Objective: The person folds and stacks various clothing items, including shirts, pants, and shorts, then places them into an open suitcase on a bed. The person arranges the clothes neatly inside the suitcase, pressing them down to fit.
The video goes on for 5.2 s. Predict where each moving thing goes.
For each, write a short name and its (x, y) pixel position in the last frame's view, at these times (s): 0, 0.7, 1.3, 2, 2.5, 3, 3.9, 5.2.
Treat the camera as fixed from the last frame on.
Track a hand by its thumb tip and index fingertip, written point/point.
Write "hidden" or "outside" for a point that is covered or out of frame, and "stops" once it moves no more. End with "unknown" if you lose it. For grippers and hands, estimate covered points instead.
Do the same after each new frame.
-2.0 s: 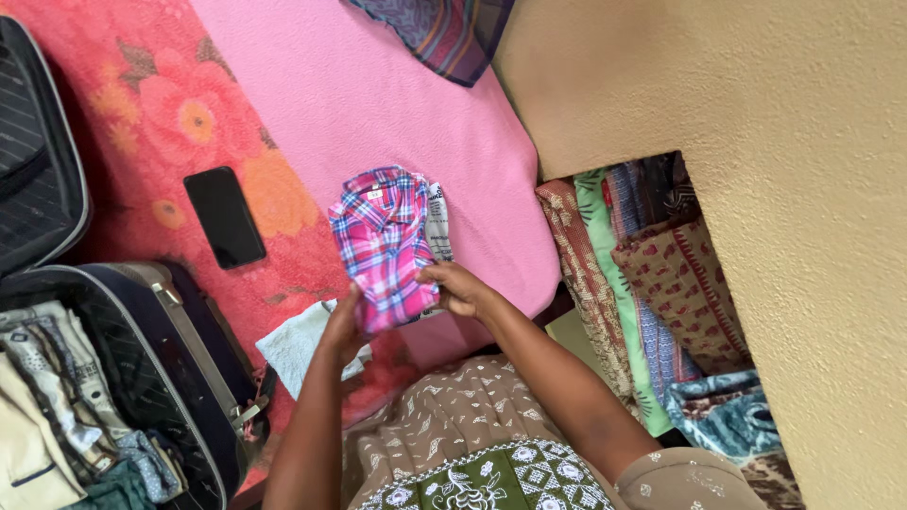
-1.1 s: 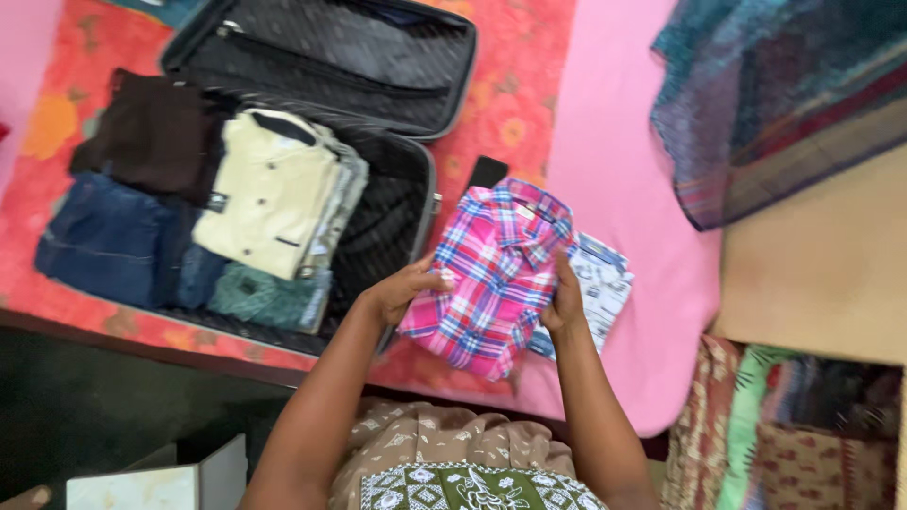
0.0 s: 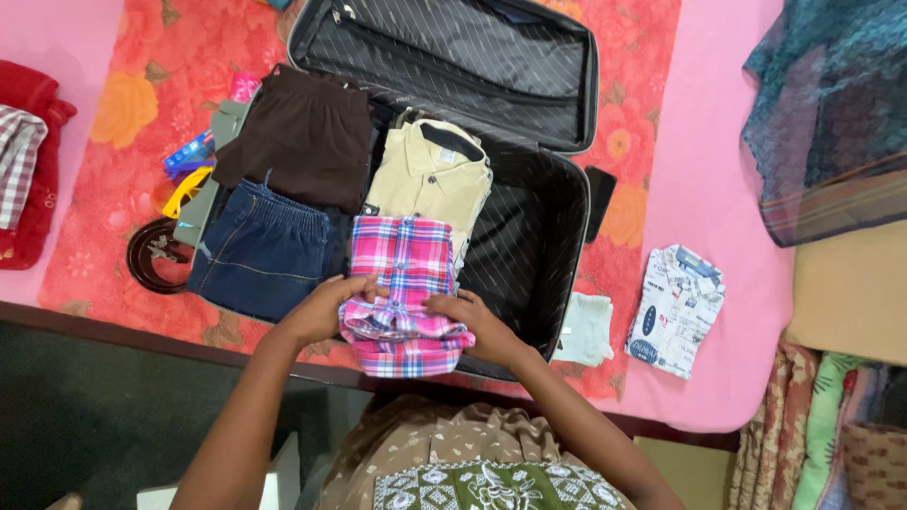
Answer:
pink plaid shirt: (402, 295) (407, 248) (406, 260) (398, 296) (406, 312) (407, 305) (470, 324) (399, 308)
cream button-up shirt: (429, 181) (429, 181) (429, 181) (429, 181) (415, 212) (409, 203) (432, 214) (415, 186)
left hand: (365, 307)/(385, 279) (380, 243)/(352, 232) (375, 255)/(357, 212) (363, 309)/(360, 259) (368, 324)/(378, 289) (377, 314)/(384, 279) (424, 188)/(392, 148) (381, 302)/(382, 247)
right hand: (436, 344)/(425, 308) (433, 251)/(457, 230) (429, 265)/(440, 234) (434, 325)/(439, 293) (450, 208)/(474, 202) (448, 215)/(482, 190) (494, 346)/(489, 300) (381, 302)/(366, 264)

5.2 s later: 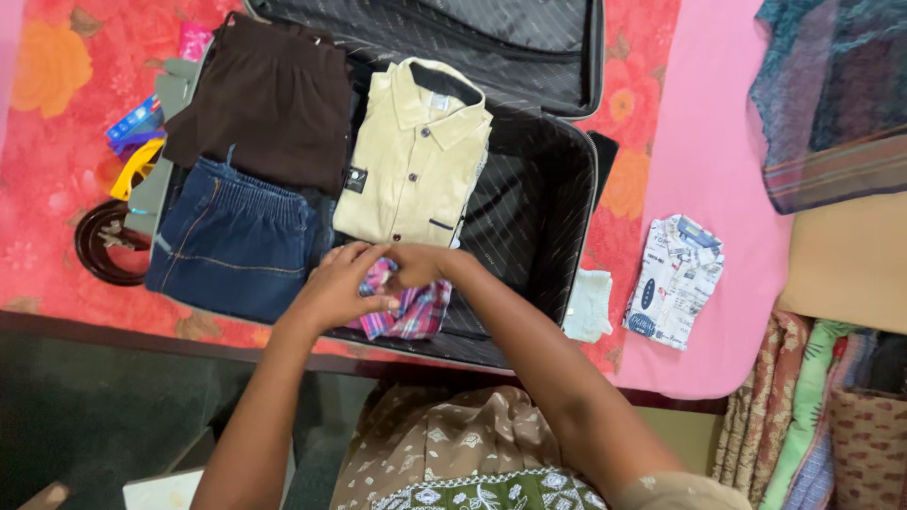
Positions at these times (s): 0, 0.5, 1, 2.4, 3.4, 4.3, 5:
pink plaid shirt: (405, 303) (380, 296) (371, 288) (399, 301) (412, 314) (392, 294) (392, 294)
white printed shirt: (675, 280) (675, 280) (675, 280) (675, 280) (675, 280) (635, 285) (643, 266)
left hand: (389, 300)/(386, 241) (364, 259)/(368, 252) (375, 298)/(373, 253) (407, 304)/(409, 256) (437, 280)/(404, 233) (615, 336)/(600, 322) (636, 292)/(629, 282)
right hand: (385, 296)/(365, 254) (407, 308)/(393, 265) (398, 312)/(389, 262) (419, 302)/(423, 288) (442, 344)/(444, 315) (668, 348)/(669, 345) (687, 314)/(661, 313)

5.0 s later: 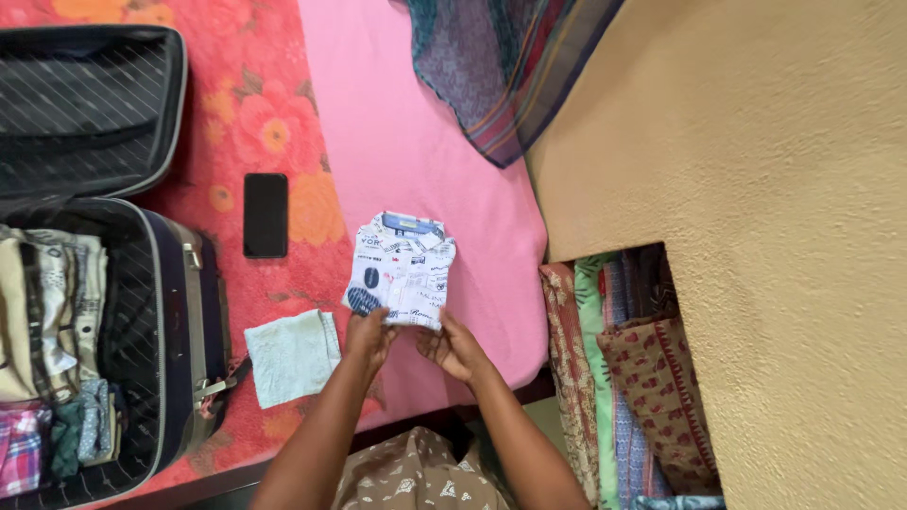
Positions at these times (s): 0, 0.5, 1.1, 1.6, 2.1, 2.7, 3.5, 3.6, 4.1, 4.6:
white printed shirt: (401, 272) (362, 307) outside (24, 280) (15, 315) (40, 311) (18, 325) (20, 323) (36, 320) (4, 322)
left hand: (387, 307)/(387, 296) (314, 366)/(315, 344) outside outside outside (61, 324)/outside (38, 398)/(6, 344) (43, 397)/(10, 343) (51, 384)/(34, 336) outside
right hand: (447, 310)/(426, 318) (423, 264)/(388, 256) outside (4, 270)/(33, 232) outside outside outside outside outside outside

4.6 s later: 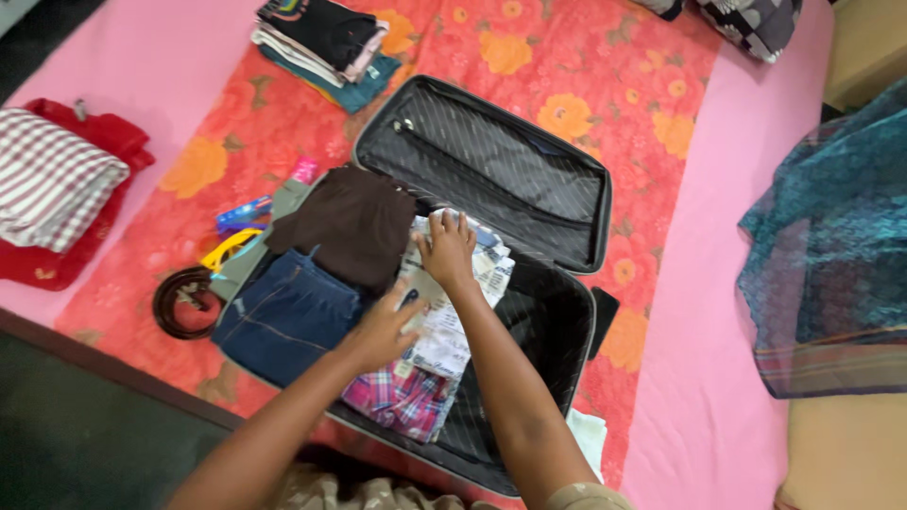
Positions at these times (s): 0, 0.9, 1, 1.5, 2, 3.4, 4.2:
white printed shirt: (453, 295) (435, 274) stops
left hand: (420, 334)/(425, 299) (327, 313)/(330, 251) (325, 315)/(332, 253) (351, 267)/(330, 203) (357, 260)/(341, 205) (315, 314)/(300, 265) (260, 147)/(276, 156)
right hand: (412, 235)/(433, 211) (306, 225)/(328, 192) (308, 228)/(331, 194) (355, 213)/(381, 186) (358, 217)/(402, 191) (330, 293)/(365, 263) (289, 157)/(317, 158)

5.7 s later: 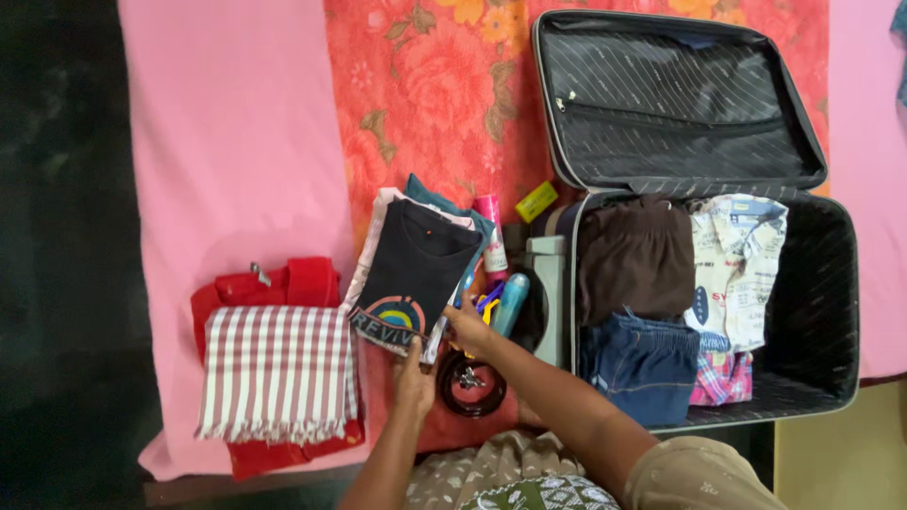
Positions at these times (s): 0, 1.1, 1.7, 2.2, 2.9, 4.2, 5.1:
black rainbow-print T-shirt: (414, 276) (501, 413) outside outside (770, 273) (705, 279) (769, 285)
pale pink printed T-shirt: (371, 248) (388, 301) stops
stack of folded T-shirts: (432, 262) (380, 293) stops
left hand: (419, 338)/(416, 332) (452, 368)/(439, 354) outside/(802, 470) (848, 427)/(829, 366) (725, 293)/(709, 257) (686, 328)/(670, 313) (438, 333)/(433, 325)
right hand: (439, 308)/(448, 284) (529, 351)/(459, 335) (891, 434)/(872, 403) outside/(895, 369) (762, 274)/(769, 247) (696, 257)/(701, 236) (531, 351)/(520, 344)

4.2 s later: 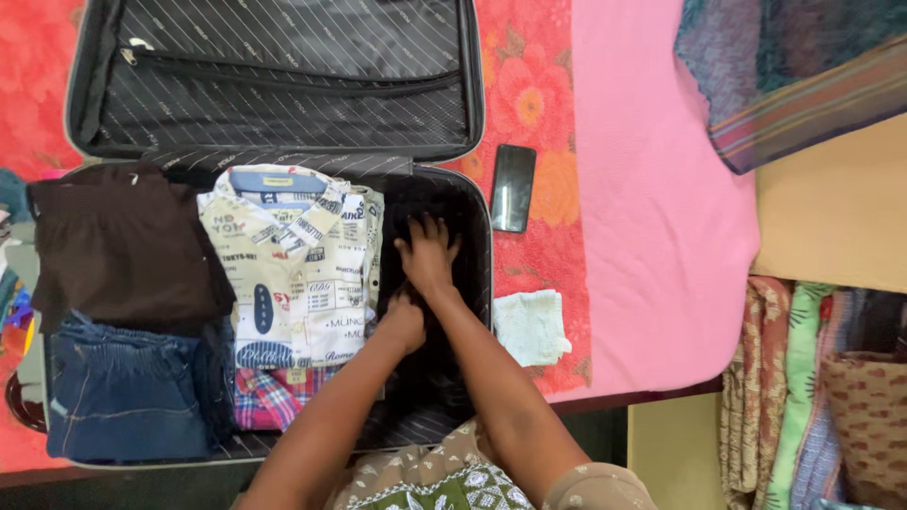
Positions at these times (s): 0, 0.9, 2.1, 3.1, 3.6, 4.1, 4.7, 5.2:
black rainbow-print T-shirt: (422, 269) (389, 278) (389, 278) (389, 278) (389, 278) hidden hidden hidden
pale pink printed T-shirt: outside outside outside (332, 406) (440, 311) (404, 268) (406, 245) (408, 248)
left hand: (418, 325)/(413, 307) outside outside (302, 399)/(321, 339) (415, 311)/(409, 271) (368, 267)/(347, 210) (391, 252)/(388, 207) (391, 258)/(395, 212)
right hand: (396, 242)/(412, 217) outside outside (357, 423)/(385, 359) (477, 287)/(524, 243) (439, 249)/(458, 210) (435, 226)/(453, 197) (415, 223)/(440, 199)

